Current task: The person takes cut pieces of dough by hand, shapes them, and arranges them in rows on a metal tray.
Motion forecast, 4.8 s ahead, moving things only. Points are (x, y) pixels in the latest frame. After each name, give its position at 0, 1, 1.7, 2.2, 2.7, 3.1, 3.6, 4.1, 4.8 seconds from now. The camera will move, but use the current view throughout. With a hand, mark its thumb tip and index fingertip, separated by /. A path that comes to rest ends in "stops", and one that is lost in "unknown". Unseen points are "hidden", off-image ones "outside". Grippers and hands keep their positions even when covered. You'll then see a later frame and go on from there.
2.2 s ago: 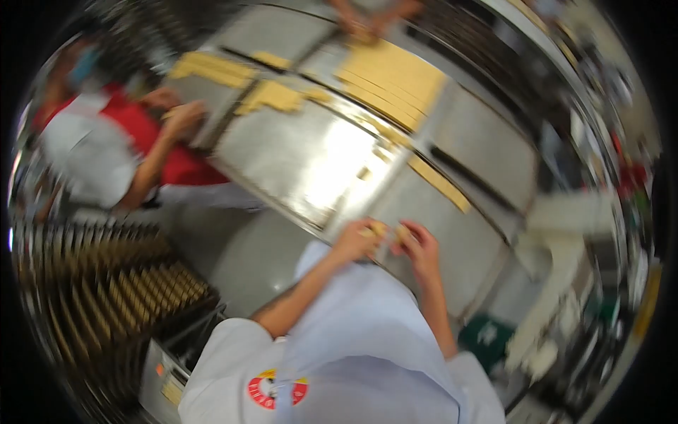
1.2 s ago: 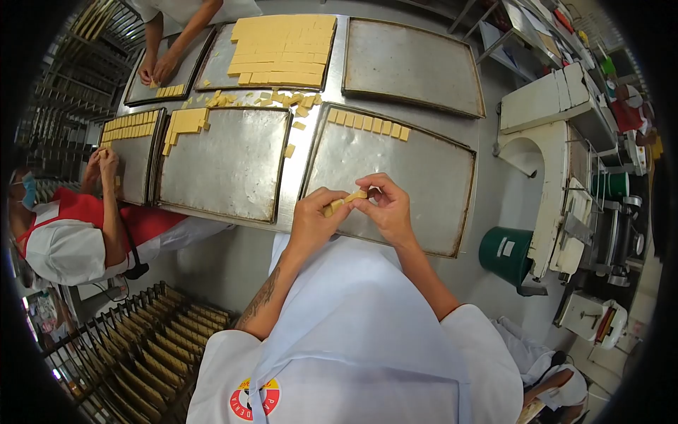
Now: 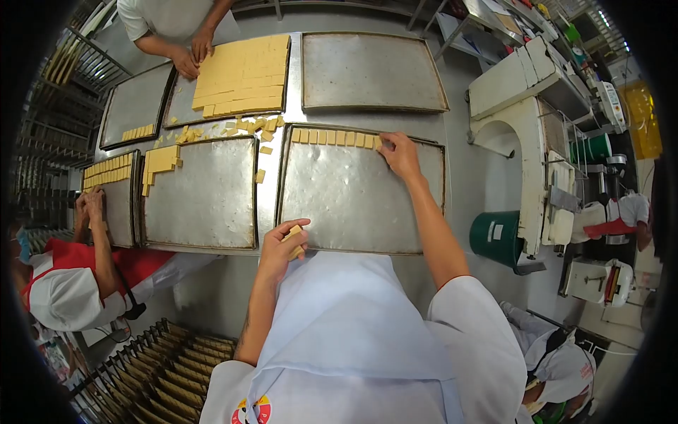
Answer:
small rectangular dough piece: hidden (318, 205) (388, 146) (387, 144) (383, 143) (380, 142) (387, 145) stops
yellow cut dough piece: (293, 240) (290, 220) (279, 234) (280, 233) (283, 229) (288, 227) (293, 213) (290, 220) (287, 220)
left hand: (306, 233)/(309, 222) (310, 215)/(306, 205) (275, 223)/(282, 213) (275, 220)/(282, 213) (277, 217)/(285, 211) (288, 222)/(286, 200) (297, 222)/(282, 188) (288, 216)/(289, 207) (309, 218)/(301, 211)
right hand: (381, 147)/(383, 137) (322, 206)/(318, 195) (392, 146)/(393, 139) (390, 150)/(389, 140) (378, 147)/(380, 137) (376, 143)/(378, 133) (300, 217)/(293, 196) (316, 213)/(308, 200) (315, 213)/(307, 201)

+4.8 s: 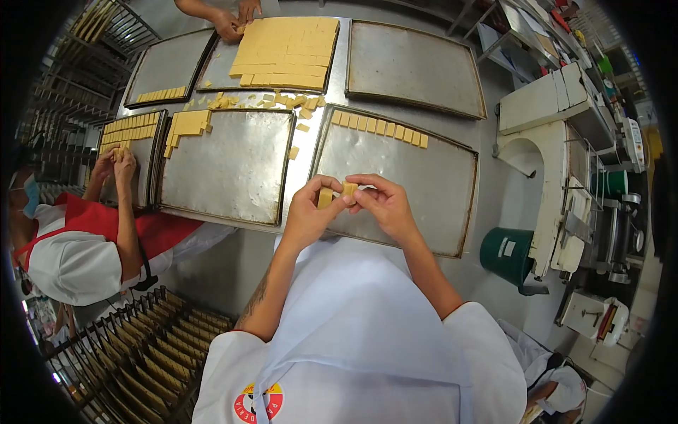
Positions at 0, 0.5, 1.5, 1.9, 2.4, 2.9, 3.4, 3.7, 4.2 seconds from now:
small rectangular dough piece: (351, 191) (351, 190) (435, 152) (432, 146) stops
yellow cut dough piece: (325, 197) (323, 196) (301, 199) (314, 207) (320, 205) (346, 201) (353, 190) (348, 196) (353, 200)
left hand: (349, 199)/(341, 191) (343, 193)/(336, 182) (311, 197)/(315, 185) (307, 198)/(325, 185) (317, 199)/(325, 185) (341, 200)/(340, 196) (348, 194)/(347, 188) (353, 200)/(350, 191) (349, 207)/(355, 194)
right hand: (356, 195)/(348, 181) (353, 191)/(348, 173) (439, 154)/(441, 145) (437, 147)/(440, 141) (434, 150)/(436, 142) (365, 197)/(359, 177) (362, 192)/(363, 183) (359, 197)/(357, 182) (368, 189)/(352, 192)

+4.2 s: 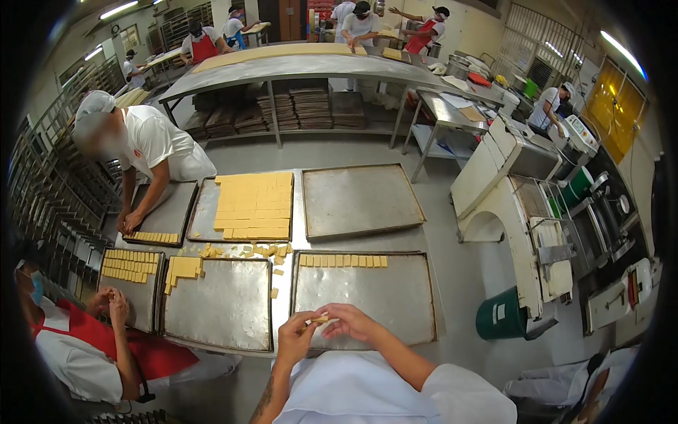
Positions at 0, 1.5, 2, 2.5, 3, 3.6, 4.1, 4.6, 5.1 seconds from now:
small rectangular dough piece: hidden (329, 310) (389, 269) (390, 261) stops
yellow cut dough piece: (319, 319) (310, 324) (302, 328) hidden hidden (307, 332) (306, 323) (317, 320) (318, 320)
left hand: (317, 324)/(319, 315) (324, 315)/(324, 308) (315, 321)/(316, 315) (301, 327)/(304, 323) (296, 328)/(299, 325) (311, 336)/(315, 320) (311, 330)/(308, 312) (318, 326)/(315, 308) (316, 326)/(312, 311)
right hand: (328, 309)/(318, 314) (334, 311)/(332, 306) (389, 270)/(394, 265) (391, 261)/(394, 254) (391, 262)/(392, 257) (392, 268)/(392, 257) (383, 267)/(383, 256) (320, 320)/(315, 307) (322, 323)/(315, 314)

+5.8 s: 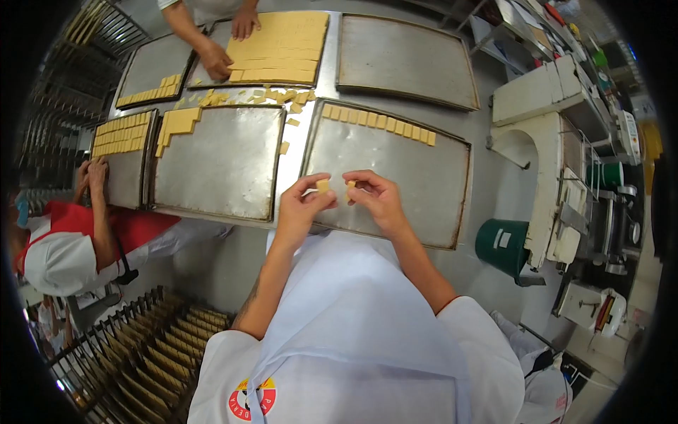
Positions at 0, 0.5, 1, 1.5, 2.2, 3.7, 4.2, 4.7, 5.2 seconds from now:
small rectangular dough piece: (351, 191) (445, 151) (440, 141) stops
yellow cut dough piece: (323, 187) (302, 196) (302, 200) (315, 197) (416, 143) (445, 143) stops
left hand: (329, 193)/(327, 178) (310, 196)/(311, 192) (312, 201)/(311, 196) (322, 201)/(323, 191) (354, 199)/(345, 162) (317, 207)/(311, 183) (313, 209)/(307, 184) (298, 191)/(297, 189) (205, 136)/(206, 136)
right hand: (351, 190)/(346, 177) (446, 153)/(445, 144) (444, 145)/(446, 135) (441, 145)/(443, 135) (421, 144)/(419, 135) (448, 149)/(448, 139) (447, 148)/(449, 139) (434, 153)/(436, 142) (436, 169)/(437, 161)

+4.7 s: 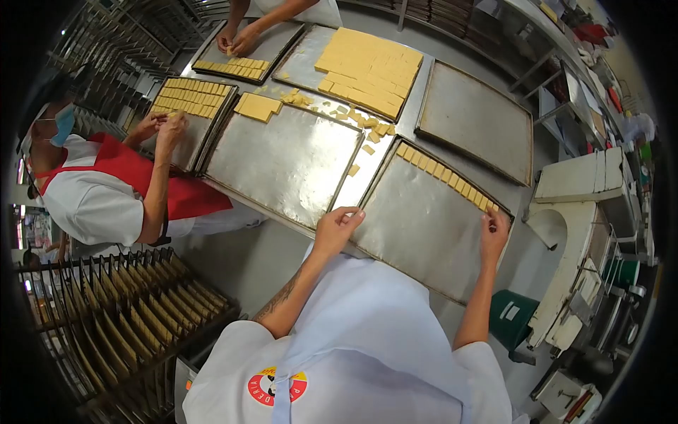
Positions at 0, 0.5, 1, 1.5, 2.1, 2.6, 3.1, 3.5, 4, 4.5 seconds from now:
strip of scored dough pieces: (263, 108) (263, 108) (263, 108) (269, 101) (268, 100) (269, 100) (269, 101) (275, 101) (352, 174) (407, 264)
left hand: (361, 216)/(359, 213) (283, 132)/(282, 132) (256, 98)/(261, 104) (253, 94)/(260, 102) (263, 102)/(262, 105) (263, 97)/(263, 101) (273, 91)/(273, 96) (274, 94)/(273, 98) (360, 178)/(359, 166) (416, 272)/(417, 257)
right hand: (485, 218)/(489, 209) (481, 232)/(484, 226) (485, 241)/(489, 234) (483, 262)/(489, 256) (488, 253)/(494, 245) (484, 251)/(489, 244) (482, 252)/(486, 246) (484, 241)/(488, 235) (441, 210)/(448, 192) (409, 244)/(410, 237)

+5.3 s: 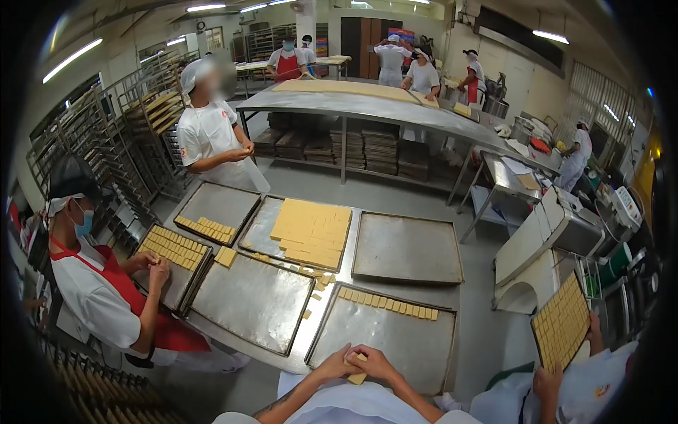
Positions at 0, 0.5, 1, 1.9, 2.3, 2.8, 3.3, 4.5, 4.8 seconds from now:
strip of scored dough pieces: (358, 372) (354, 360) (346, 361) (335, 360) (342, 357) (342, 354) (337, 368) (336, 365) (332, 363)
left hand: (364, 370)/(350, 346) (352, 352)/(353, 349) (347, 347)/(349, 349) (334, 346)/(341, 340) (355, 353)/(351, 345) (358, 363)/(353, 342) (344, 358)/(344, 343) (342, 347)/(344, 346) (342, 349)/(340, 347)
right hand: (348, 358)/(350, 354) (356, 345)/(352, 346) (352, 345)/(346, 346) (373, 339)/(364, 339) (350, 341)/(348, 332) (353, 349)/(351, 339) (362, 340)/(361, 330) (346, 349)/(345, 343) (344, 355)/(343, 347)

